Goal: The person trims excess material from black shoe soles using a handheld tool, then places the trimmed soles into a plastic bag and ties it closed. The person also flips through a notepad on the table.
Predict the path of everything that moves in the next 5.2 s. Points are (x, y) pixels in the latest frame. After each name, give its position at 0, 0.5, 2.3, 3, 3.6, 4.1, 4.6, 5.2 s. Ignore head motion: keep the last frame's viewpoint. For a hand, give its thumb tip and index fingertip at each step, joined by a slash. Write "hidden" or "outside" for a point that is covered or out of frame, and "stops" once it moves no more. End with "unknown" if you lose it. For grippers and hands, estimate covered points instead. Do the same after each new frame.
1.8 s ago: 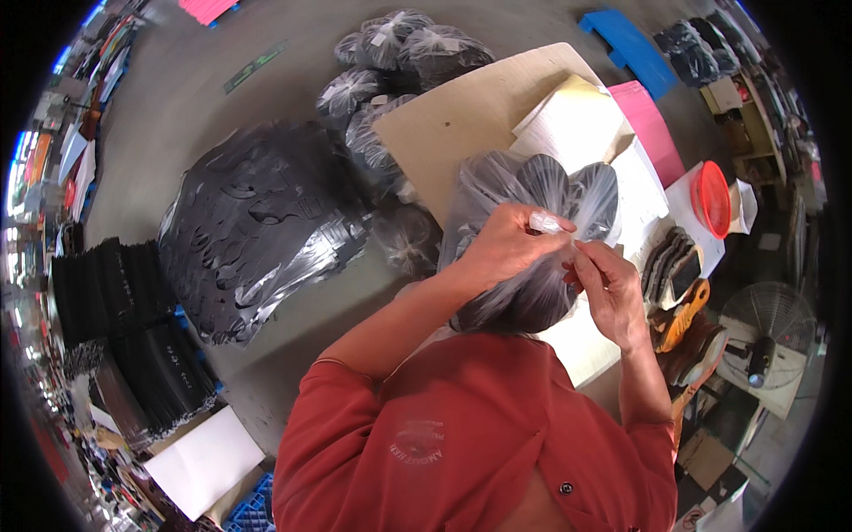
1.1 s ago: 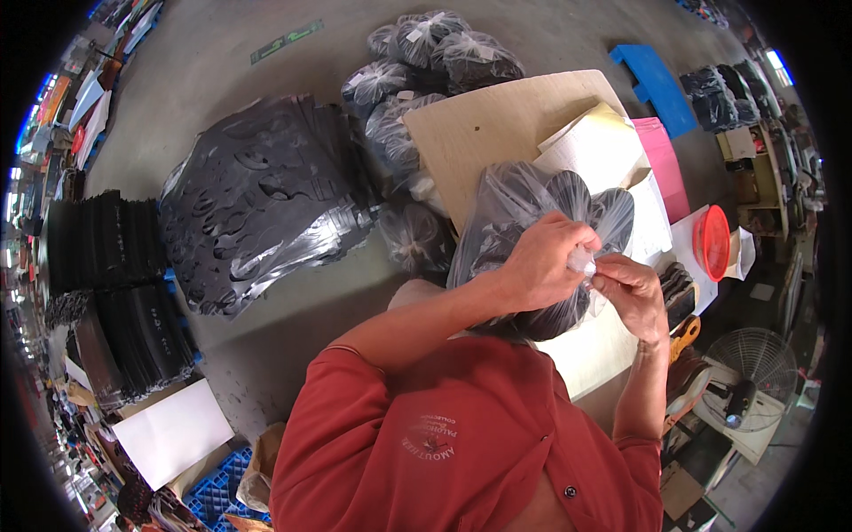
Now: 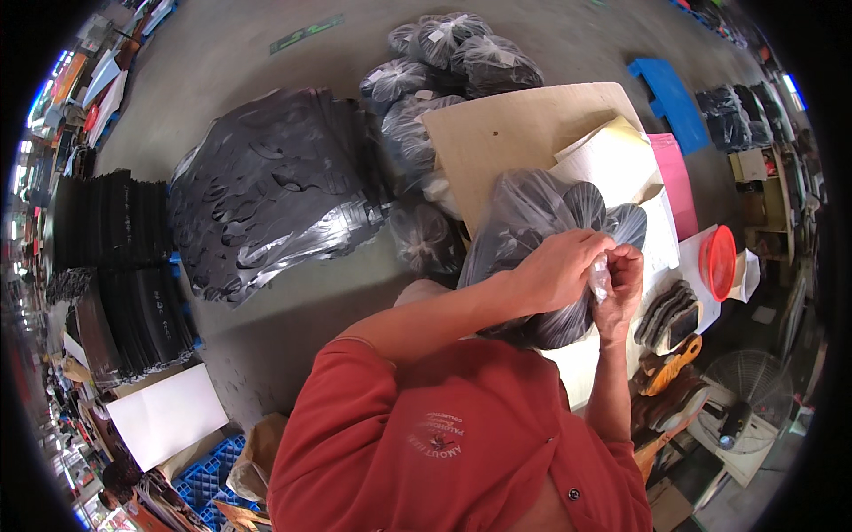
clear plastic bag of black soles: (549, 253) (546, 254) (552, 260) (549, 262) (546, 211) (506, 172) (529, 193) (529, 244)
left hand: (591, 265)/(611, 250) (592, 265)/(612, 250) (553, 275)/(571, 273) (477, 243)/(520, 261) (471, 177)/(487, 188) (467, 130)/(480, 125) (451, 138)/(468, 149) (459, 220)/(477, 225)
right hand: (598, 266)/(614, 247) (598, 272)/(613, 246) (598, 248)/(603, 240) (569, 278)/(577, 222) (590, 219)/(613, 164) (539, 148)/(561, 129) (572, 182)/(596, 164) (559, 237)/(579, 214)

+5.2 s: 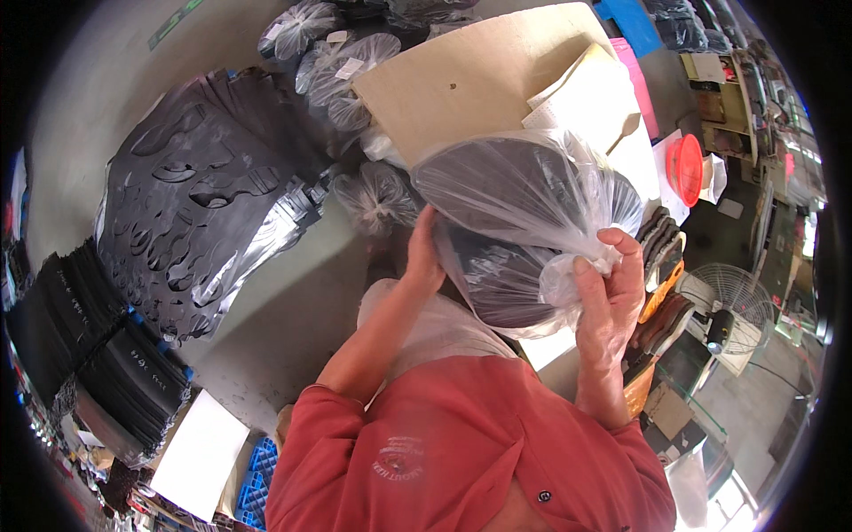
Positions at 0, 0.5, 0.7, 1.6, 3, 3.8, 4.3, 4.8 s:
clear plastic bag of black soles: (522, 229) (508, 216) stops
clipped yellow and white label sheets: (583, 100) (583, 100) (583, 100) (583, 100) (616, 116) (688, 235) (588, 281) (555, 278)
small brown block: (608, 231) (608, 231) (608, 231) (608, 231) (608, 231) (584, 296) (569, 327) (598, 323)
left hand: (428, 203)/(447, 199) (419, 205)/(442, 196) (414, 218)/(424, 207) (523, 347)/(522, 331) (615, 82)/(610, 79) (716, 192)/(712, 177) (590, 273)/(587, 268) (549, 265)/(543, 251)
right hand: (581, 265)/(600, 231) (578, 239)/(589, 204) (565, 255)/(594, 213) (592, 266)/(591, 261) (593, 249)/(608, 241) (575, 236)/(603, 226) (553, 332)/(581, 321) (637, 216)/(644, 211)

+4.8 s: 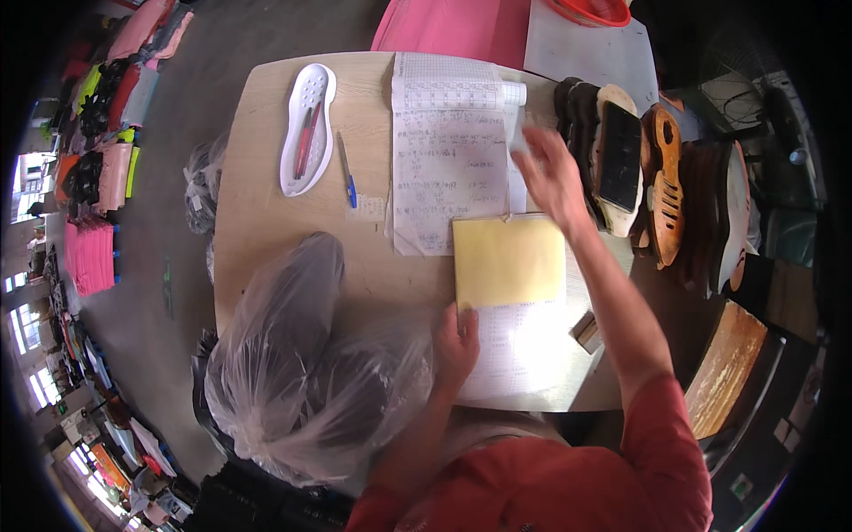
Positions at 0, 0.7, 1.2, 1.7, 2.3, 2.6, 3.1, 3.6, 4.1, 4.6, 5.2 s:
clipped yellow and white label sheets: (511, 306) (511, 300) (511, 309) (509, 307) (543, 336) (563, 312) (583, 297) (538, 258) (519, 269) (518, 265) (516, 272)
white handwritten notepad: (450, 153) (455, 153) (450, 170) stops
left hand: (474, 314)/(460, 303) (482, 322)/(466, 303) (478, 316)/(463, 305) (480, 321)/(470, 314) (512, 411)/(515, 401) (505, 382)/(518, 359) (488, 251)/(479, 227) (477, 267)/(454, 242) unknown
right hand: (516, 157)/(525, 134) (484, 79)/(497, 33) (487, 244)/(458, 202) (522, 221)/(521, 200) (588, 268)/(582, 246) (615, 300)/(595, 265) (640, 279)/(611, 240) (582, 214)/(558, 203) (553, 213)/(552, 201) (551, 210)/(553, 199) (550, 212)/(556, 193)

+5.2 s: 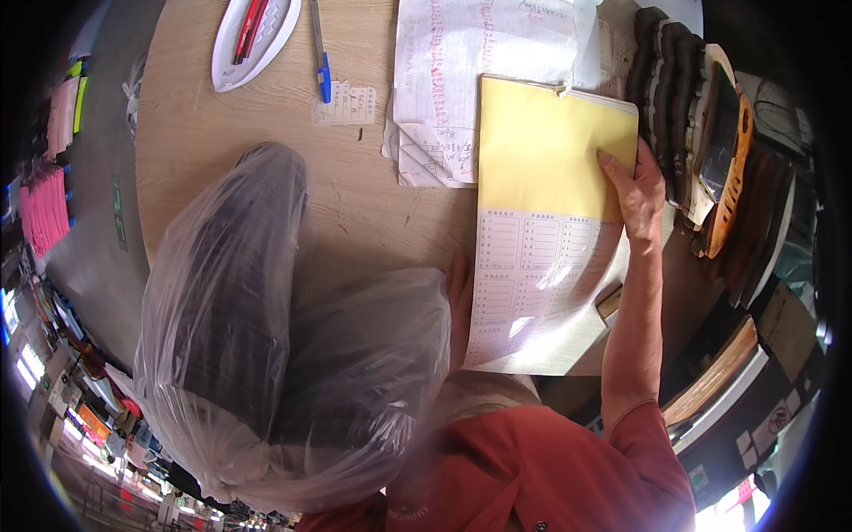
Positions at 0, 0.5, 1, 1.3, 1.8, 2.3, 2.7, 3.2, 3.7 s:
blue ballpoint pen: (321, 51) (321, 51) (321, 51) (321, 51) (321, 51) (321, 51) (321, 51) (326, 70) outside
right hand: (604, 152)/(610, 130) (607, 173)/(648, 144) (418, 223)/(407, 181) (425, 227)/(406, 191) (424, 224)/(406, 192) (434, 226)/(417, 208) (390, 98)/(371, 76) (352, 45)/(333, 41) (503, 6)/outside

